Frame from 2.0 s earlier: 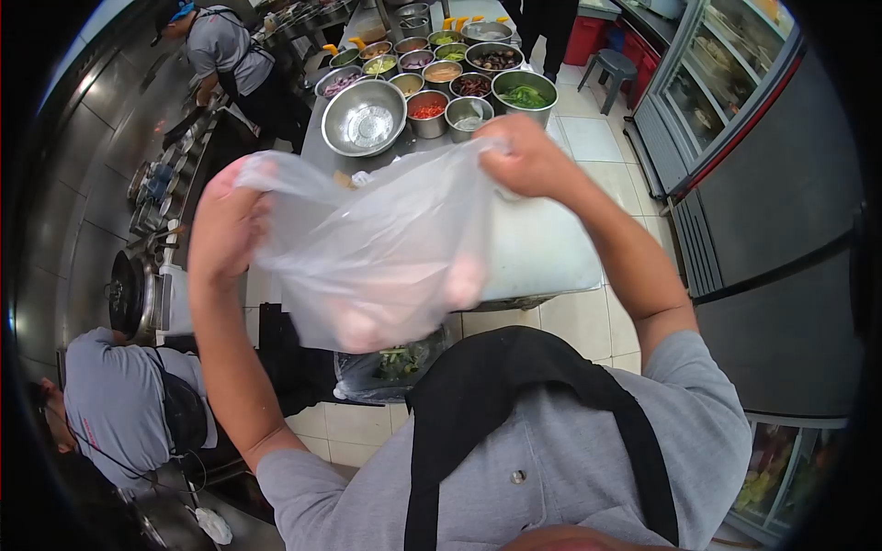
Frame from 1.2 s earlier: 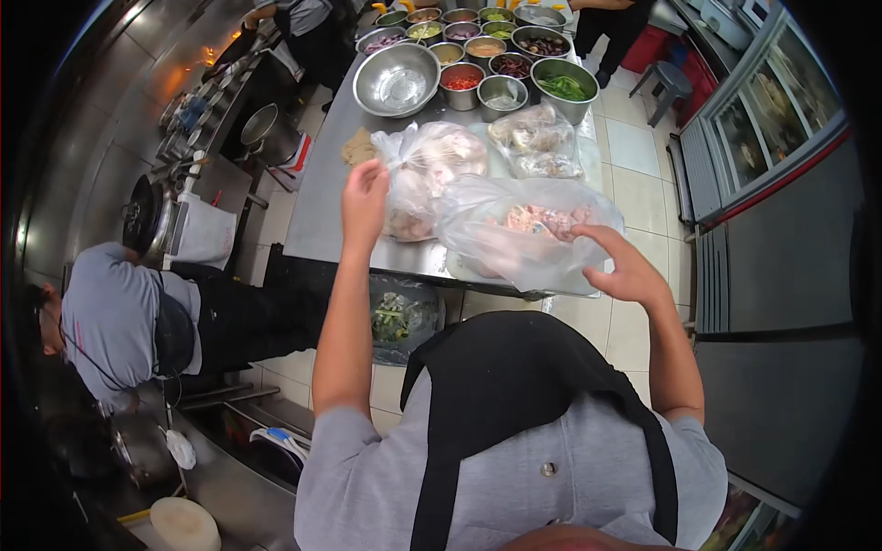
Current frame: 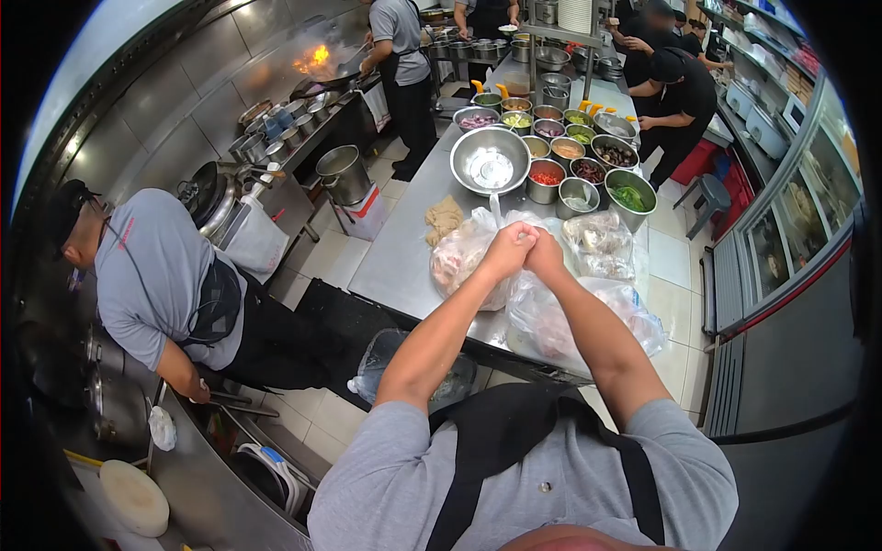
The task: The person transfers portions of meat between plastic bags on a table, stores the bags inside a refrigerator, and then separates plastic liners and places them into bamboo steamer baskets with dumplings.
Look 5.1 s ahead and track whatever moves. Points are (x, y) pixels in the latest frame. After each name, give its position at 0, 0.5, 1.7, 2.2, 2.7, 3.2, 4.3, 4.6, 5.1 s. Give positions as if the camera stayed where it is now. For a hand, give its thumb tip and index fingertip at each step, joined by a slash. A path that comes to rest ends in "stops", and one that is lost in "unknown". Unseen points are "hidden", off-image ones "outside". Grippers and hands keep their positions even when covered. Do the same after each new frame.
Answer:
large translucent plastic bag with blue print: (579, 320) (579, 320) (579, 320) (579, 320) (583, 319) (579, 317) (606, 332) (607, 316) (600, 310)
thin clear plastic bag with knotted handles: (469, 255) (476, 259) (469, 252) (469, 259) (492, 257) stops
wrapped meat portion: hidden hidden (495, 245) (520, 254) (614, 321) (568, 297) hidden hidden hidden
wrapped meat portion: hidden hidden hidden hidden (526, 252) (517, 249) (608, 311) (580, 290) (580, 290)
left hand: (536, 239)/(538, 239) (520, 228)/(503, 216) (489, 279)/(494, 271) (495, 283)/(492, 275) (559, 290)/(554, 284) (525, 249)/(523, 234) (602, 323)/(615, 296) (559, 244)/(557, 236) (515, 256)/(500, 222)
right hand: (524, 244)/(528, 241) (532, 219)/(538, 225) (504, 271)/(511, 245) (519, 259)/(522, 240) (617, 333)/(609, 299) (598, 304)/(603, 277) (668, 332)/(662, 329) (685, 315)/(680, 319) (671, 314)/(664, 312)

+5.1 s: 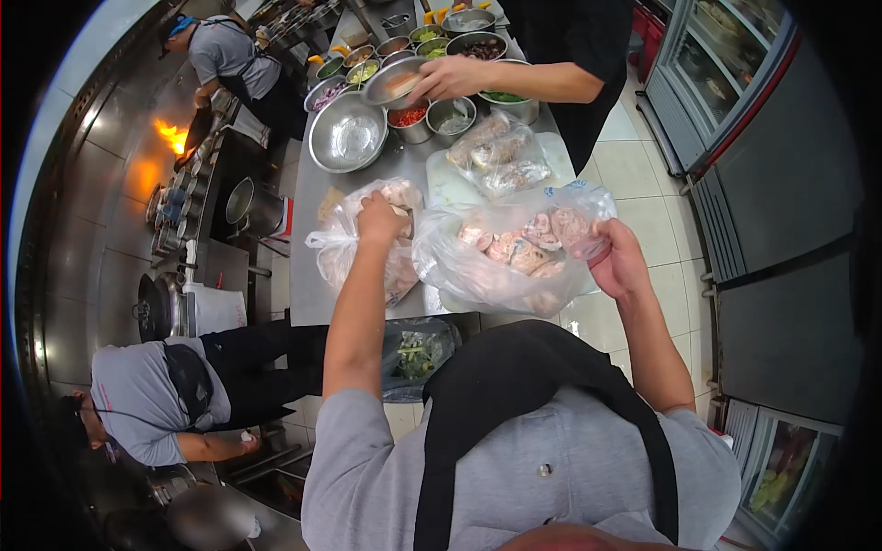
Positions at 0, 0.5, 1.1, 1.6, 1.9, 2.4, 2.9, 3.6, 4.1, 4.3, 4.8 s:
pair of wrapped meat portions: (397, 204) (401, 209) (378, 213) (409, 222) (402, 214) (363, 224) (528, 255) stops
wrapped meat portion: hidden hidden hidden hidden hidden hidden hidden hidden (356, 231) (448, 220) (499, 230)
left hand: (407, 223)/(376, 196) (413, 212)/(391, 186) (376, 213)/(365, 193) (428, 231)/(400, 210) (416, 233)/(396, 202) (364, 235)/(340, 194) (486, 246)/(488, 216) (383, 286)/(382, 256) (367, 242)/(353, 225) (455, 230)/(426, 204) (382, 240)/(375, 236)
right hand: (600, 222)/(590, 223) (602, 228)/(595, 232) (599, 222)/(590, 219) (596, 217)/(589, 217) (596, 217)/(590, 219) (608, 219)/(599, 217) (612, 212)/(605, 212) (612, 203)/(610, 210) (615, 210)/(607, 210) (613, 211)/(604, 211) (628, 213)/(624, 217)

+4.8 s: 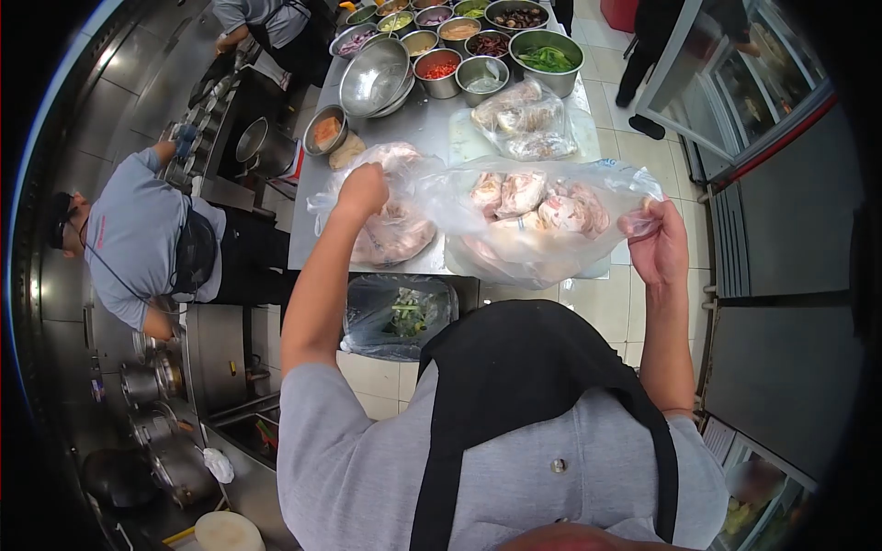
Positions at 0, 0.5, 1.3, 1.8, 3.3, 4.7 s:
large translucent plastic bag with blue print: (535, 223) (530, 219) (532, 220) (530, 218) (525, 206) (523, 211)
wrapped meat portion: hidden hidden (398, 196) (404, 191) (582, 185) (582, 185)
wrapped meat portion: hidden hidden hidden hidden (390, 177) (537, 195)
left hand: (395, 188)/(388, 183) (374, 198)/(378, 174) (397, 206)/(397, 179) (393, 211)/(397, 183) (382, 195)/(381, 168) (407, 149)/(405, 132)
right hand: (654, 198)/(649, 201) (650, 201)/(644, 204) (652, 208)/(645, 205) (653, 203)/(650, 199) (635, 184)/(628, 181) (642, 196)/(634, 191)

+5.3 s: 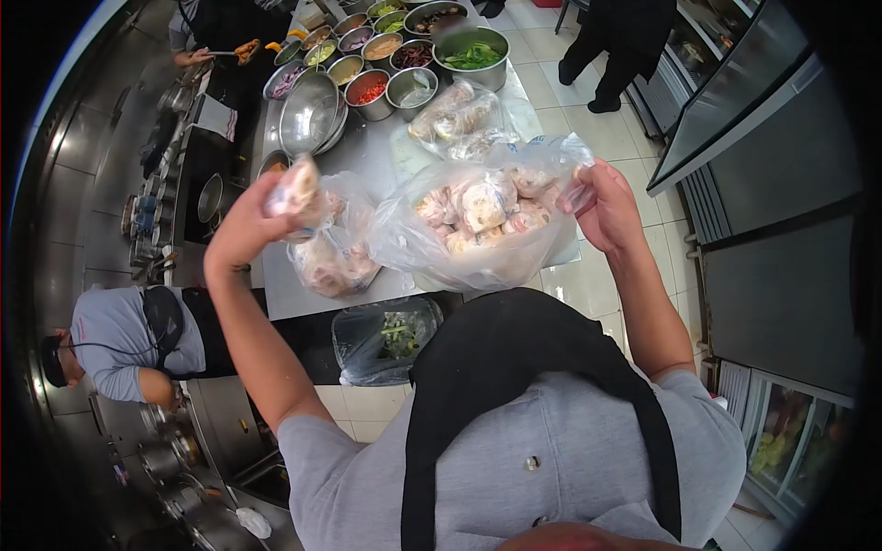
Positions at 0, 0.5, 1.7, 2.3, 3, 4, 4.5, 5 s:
large translucent plastic bag with blue print: (480, 218) (489, 225) (467, 224) (498, 220) (495, 214) (466, 215) (455, 224) (451, 233)
thin clear plastic bag with knotted handles: (335, 241) (335, 241) (335, 241) (335, 241) (335, 241) (326, 237) (325, 241) (320, 230)
wrapped meat portion: (295, 191) (459, 237) hidden hidden hidden hidden hidden hidden
wrapped meat portion: hidden (320, 212) (322, 204) (452, 217) hidden hidden hidden hidden
left hand: (305, 222)/(302, 183) (458, 260)/(447, 226) (330, 230)/(316, 207) (452, 245)/(430, 218) (382, 240)/(379, 227) (326, 279)/(294, 259) (311, 285)/(315, 290) (283, 250)/(286, 252)
right hand: (582, 171)/(574, 170) (598, 168)/(585, 164) (591, 174)/(577, 165) (599, 180)/(587, 174) (619, 193)/(609, 188) (603, 205)/(595, 200) (587, 196)/(570, 178) (588, 199)/(578, 190)

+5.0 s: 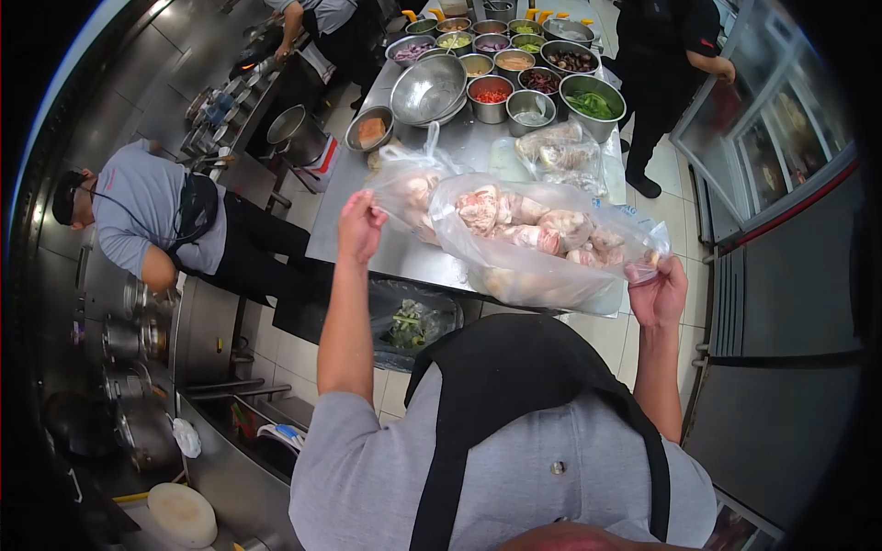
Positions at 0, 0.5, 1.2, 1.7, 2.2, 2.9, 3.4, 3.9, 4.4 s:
large translucent plastic bag with blue print: (540, 241) (540, 239) (549, 240) (546, 239) (550, 235) (563, 244) (555, 240) stops
thin clear plastic bag with knotted handles: (411, 190) (410, 211) (411, 198) (411, 198) (411, 198) (411, 198) (408, 187) stops
wrapped meat portion: hidden (427, 193) (448, 158) (489, 237) stops
left hand: (367, 192)/(369, 195) (413, 183)/(416, 172) (462, 187)/(479, 135) (411, 181)/(415, 175) (410, 192)/(403, 176) (523, 180)/(531, 158) (445, 222)/(449, 204) (444, 212)/(443, 199) (469, 191)/(466, 179)

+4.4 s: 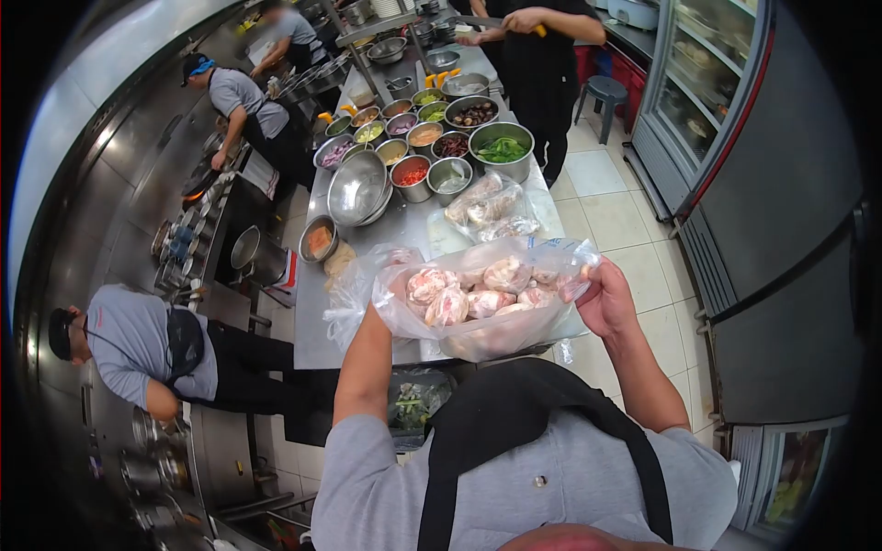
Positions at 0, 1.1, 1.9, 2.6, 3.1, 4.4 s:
large translucent plastic bag with blue print: (482, 296) (500, 307) (488, 291) (484, 290) (492, 291) (476, 295)
thin clear plastic bag with knotted handles: (361, 289) (375, 302) (360, 294) (362, 290) (368, 306) (348, 279)
wrapped meat portion: (397, 262) (492, 272) (520, 291) stops
left hand: (418, 271)/(412, 261) (491, 297)/(501, 251) (352, 319)/(349, 322) (387, 320)/(374, 310) (420, 317)/(416, 294) (387, 289)/(385, 278)

